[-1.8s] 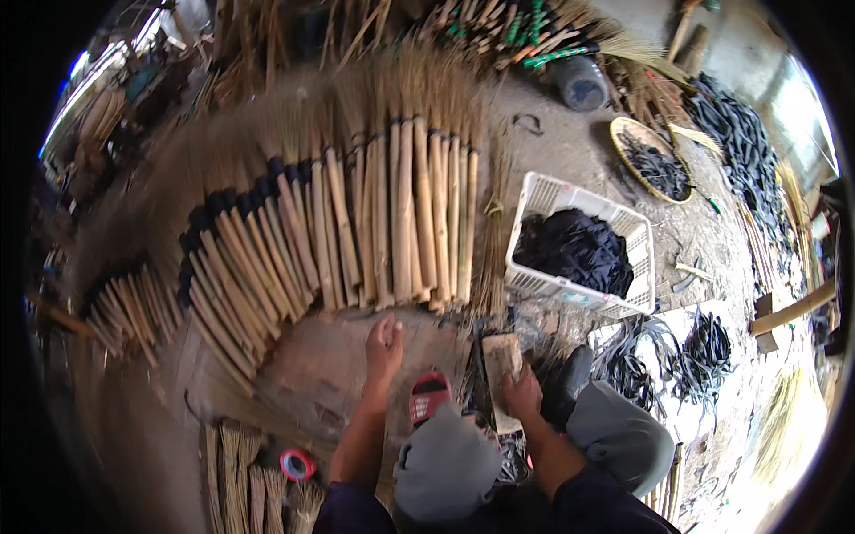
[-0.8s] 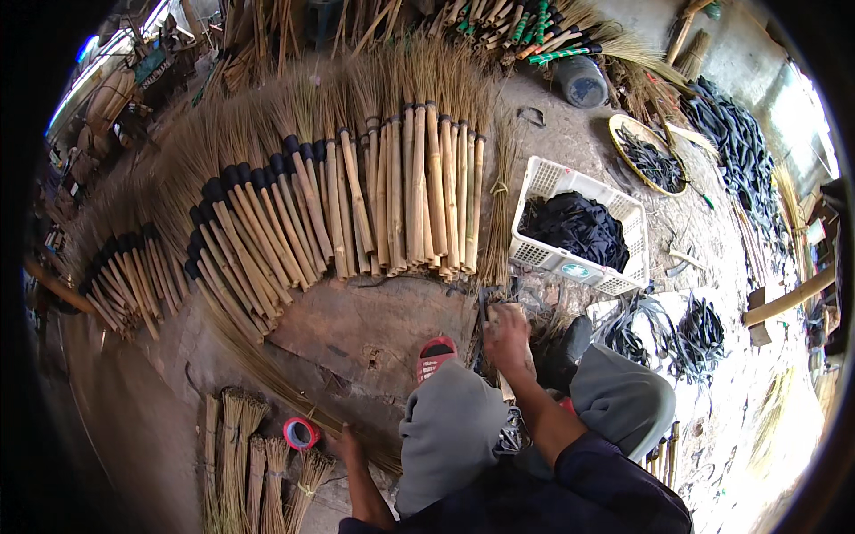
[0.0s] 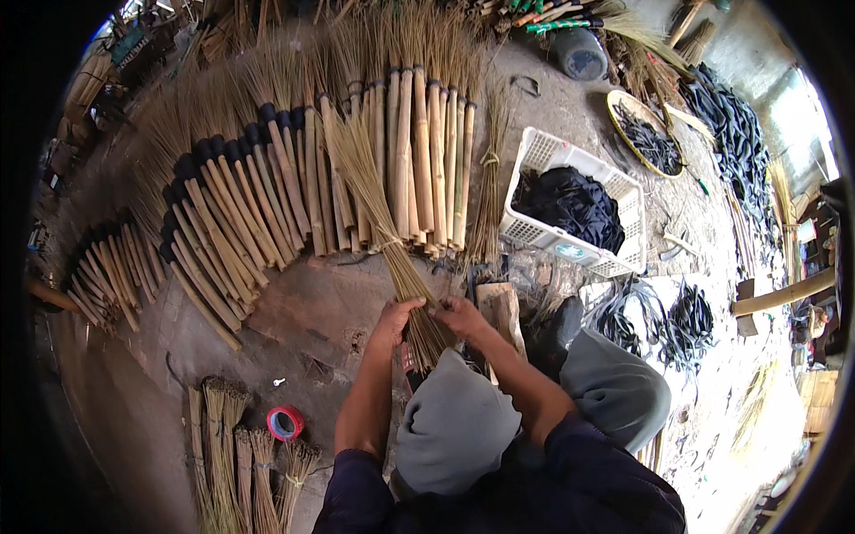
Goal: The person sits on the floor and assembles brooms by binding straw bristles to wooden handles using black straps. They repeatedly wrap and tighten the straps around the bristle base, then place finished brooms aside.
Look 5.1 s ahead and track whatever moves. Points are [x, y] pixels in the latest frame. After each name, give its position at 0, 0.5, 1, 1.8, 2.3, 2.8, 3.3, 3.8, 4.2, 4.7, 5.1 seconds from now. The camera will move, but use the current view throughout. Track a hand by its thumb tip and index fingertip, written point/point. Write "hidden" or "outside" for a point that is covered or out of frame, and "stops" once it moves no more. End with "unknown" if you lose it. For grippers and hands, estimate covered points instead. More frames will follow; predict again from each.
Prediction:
large tied straw bundle: [389, 242] [389, 244] [392, 246] [221, 319] [414, 415] stops
small bunch of straw bristles: hidden hidden hidden [485, 244] [334, 306] [264, 267] [322, 235] [318, 303] hidden hidden hidden
left hand: [423, 296]/[425, 295] [422, 304]/[422, 300] [420, 307]/[418, 299] [283, 336]/[283, 332] [354, 359]/[351, 341] [348, 274]/[359, 289] [408, 275]/[423, 292] [419, 295]/[425, 277] [491, 291]/[483, 283] [354, 273]/[341, 255] [373, 278]/[356, 250]
right hand: [429, 310]/[432, 310] [429, 314]/[432, 314] [429, 316]/[434, 319] [498, 277]/[507, 280] [401, 343]/[401, 329] [445, 318]/[447, 302] [412, 330]/[416, 322] [492, 275]/[496, 229] [617, 401]/[639, 367] [613, 466]/[621, 460] [606, 446]/[620, 438]

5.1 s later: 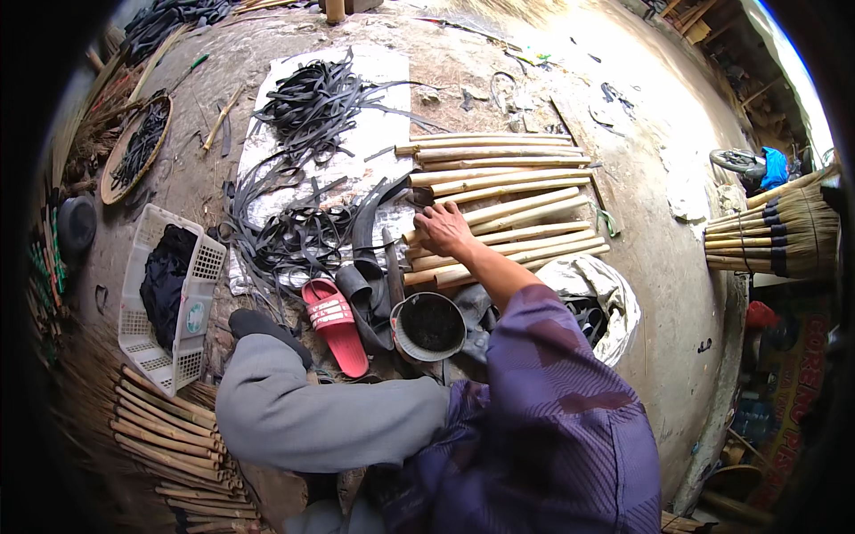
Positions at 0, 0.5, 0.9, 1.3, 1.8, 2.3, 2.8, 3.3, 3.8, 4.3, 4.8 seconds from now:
small bunch of straw bristles: hidden hidden hidden outside [302, 525] [292, 513] [300, 524] [287, 510] [300, 521] stops
wooden broom handle: [497, 212] [257, 237] [242, 306] [247, 350] [246, 361] [255, 357] [256, 354] [256, 348] stops
left hand: [243, 516]/[234, 516] [220, 493]/[209, 488] [246, 511]/[243, 515] [275, 458]/[262, 461] [279, 438]/[253, 439] [275, 439]/[276, 438] [292, 442]/[294, 450] [281, 442]/[279, 441] [285, 441]/[285, 441] stops
right hand: [425, 243]/[419, 222] [160, 360]/[150, 349] [263, 419]/[240, 415] [274, 420]/[255, 411] [264, 420]/[278, 431] [272, 420]/[272, 410] [274, 424]/[265, 423] [276, 423]/[270, 421] [278, 425]/[272, 421] [284, 423]/[279, 419] [289, 422]/[288, 419]

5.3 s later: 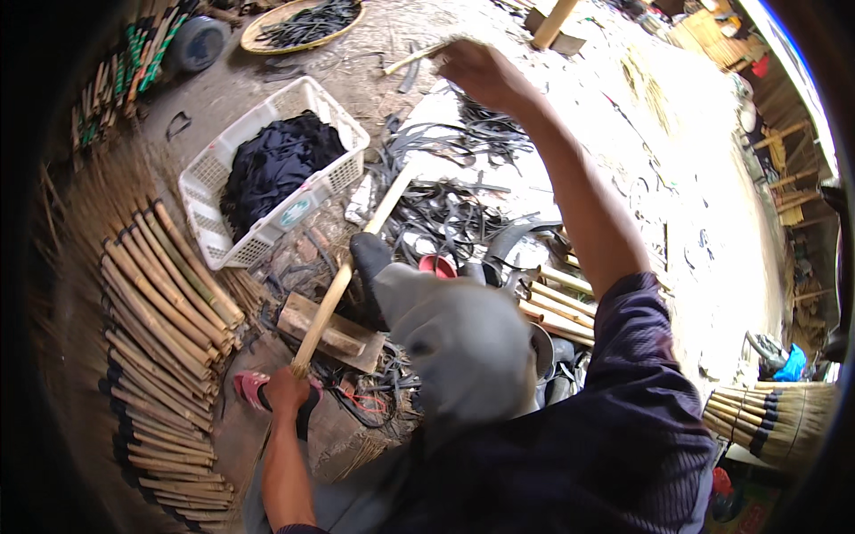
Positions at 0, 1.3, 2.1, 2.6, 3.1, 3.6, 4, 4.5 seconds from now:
small bunch of straw bristles: [262, 451] [254, 462] [248, 465] [249, 450] [254, 463] [265, 457] [264, 454] [274, 450]
black rubber strap: hidden [454, 202] [468, 175] [558, 77] [363, 341] [377, 360] [323, 379] [294, 368]
right hand: [439, 83]/[430, 68] [454, 202]/[461, 192] [549, 159]/[525, 144] outside [334, 373]/[334, 381] [311, 368]/[303, 367] [319, 374]/[322, 382] [262, 353]/[270, 361]

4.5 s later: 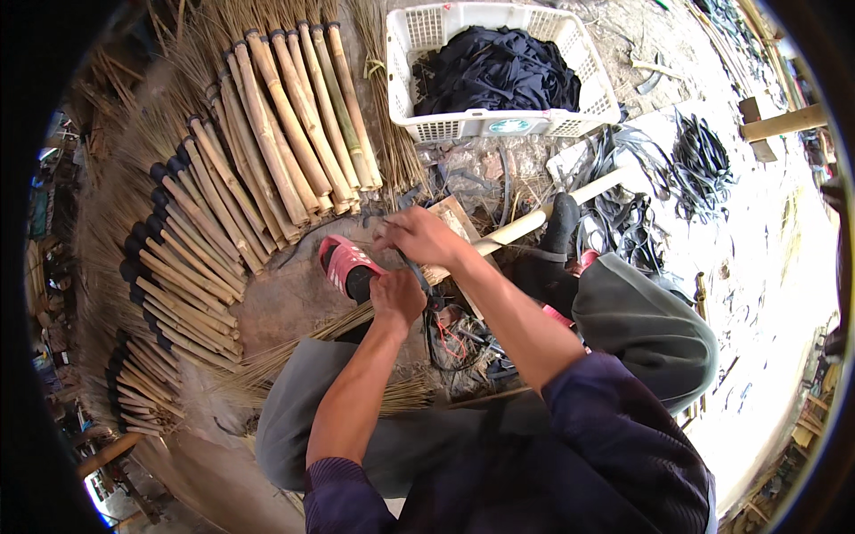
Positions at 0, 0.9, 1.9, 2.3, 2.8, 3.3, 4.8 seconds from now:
black rubber strap: [418, 274] [425, 285] [433, 309] [433, 304] [421, 273] [426, 283] [424, 281]
left hand: [418, 289]/[407, 285] [419, 297]/[418, 296] [413, 288]/[407, 280] [413, 290]/[405, 282] [426, 298]/[412, 268] [425, 299]/[418, 290] [422, 296]/[414, 285]
right hand: [394, 238]/[394, 251] [443, 282]/[439, 272] [444, 322]/[446, 328] [439, 334]/[441, 342] [397, 258]/[403, 258] [449, 272]/[448, 269] [435, 304]/[428, 308]

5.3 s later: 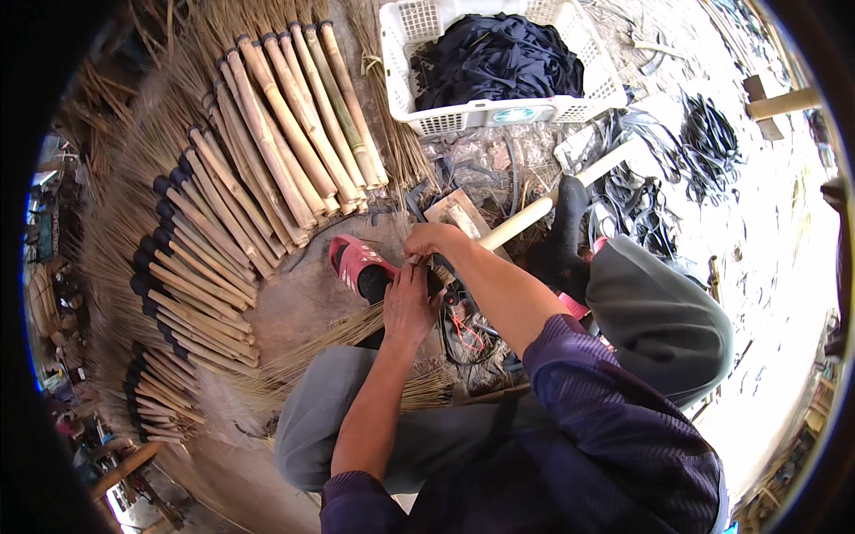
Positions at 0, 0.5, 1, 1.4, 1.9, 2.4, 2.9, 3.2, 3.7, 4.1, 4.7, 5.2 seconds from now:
small bunch of straw bristles: [337, 336] [328, 339] [338, 340] [338, 341] [334, 338] [339, 336] [319, 344] [318, 349] [319, 355] [332, 334] [319, 339] [311, 334]
left hand: [441, 295]/[421, 261] [431, 289]/[424, 285] [440, 294]/[414, 268] [438, 295]/[423, 268] [431, 291]/[419, 277] [437, 298]/[418, 268] [425, 292]/[415, 290] [432, 295]/[422, 292] [437, 295]/[431, 294] [429, 278]/[424, 276] [438, 282]/[426, 251] [427, 278]/[421, 267]
right hand: [403, 251]/[410, 251] [446, 276]/[440, 264] [411, 259]/[411, 263] [437, 234]/[441, 228] [454, 305]/[449, 315] [410, 253]/[415, 258] [441, 284]/[437, 272] [437, 285]/[433, 279] [441, 288]/[439, 273] [445, 282]/[451, 291] [450, 267]/[450, 266] [444, 276]/[443, 264]

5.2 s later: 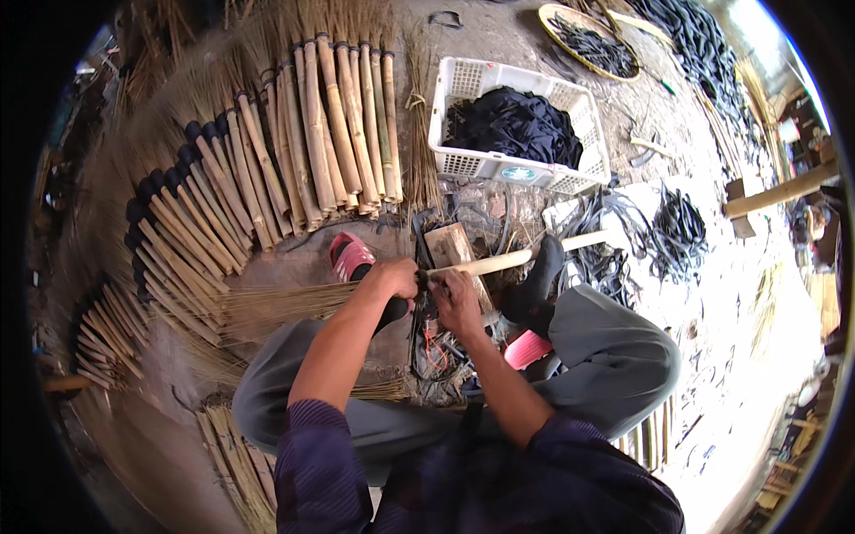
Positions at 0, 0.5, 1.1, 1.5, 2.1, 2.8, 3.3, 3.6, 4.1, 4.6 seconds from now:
small bunch of straw bristles: [301, 300] [309, 304] [302, 303] [325, 285] [333, 283] [337, 290] [337, 290] [337, 290] [316, 299] [318, 305]
thin red cord loop: [433, 347] [433, 347] [433, 347] [433, 347] [445, 340] [421, 291] [418, 294] [432, 270] [439, 263] [443, 264]
left hand: [412, 290]/[409, 282] [413, 294]/[408, 287] [425, 293]/[409, 290] [423, 304]/[426, 283] [431, 331]/[436, 322] [408, 305]/[408, 310] [410, 293]/[409, 293] [410, 293]/[410, 289] [405, 287]/[401, 282] [408, 286]/[406, 282]
right hand: [433, 284]/[435, 274] [437, 300]/[435, 301] [420, 261]/[422, 255] [422, 259]/[424, 253] [420, 259]/[423, 252] [425, 296]/[424, 297] [421, 300]/[421, 302] [427, 302]/[427, 304] [429, 291]/[428, 290] [432, 295]/[430, 296]

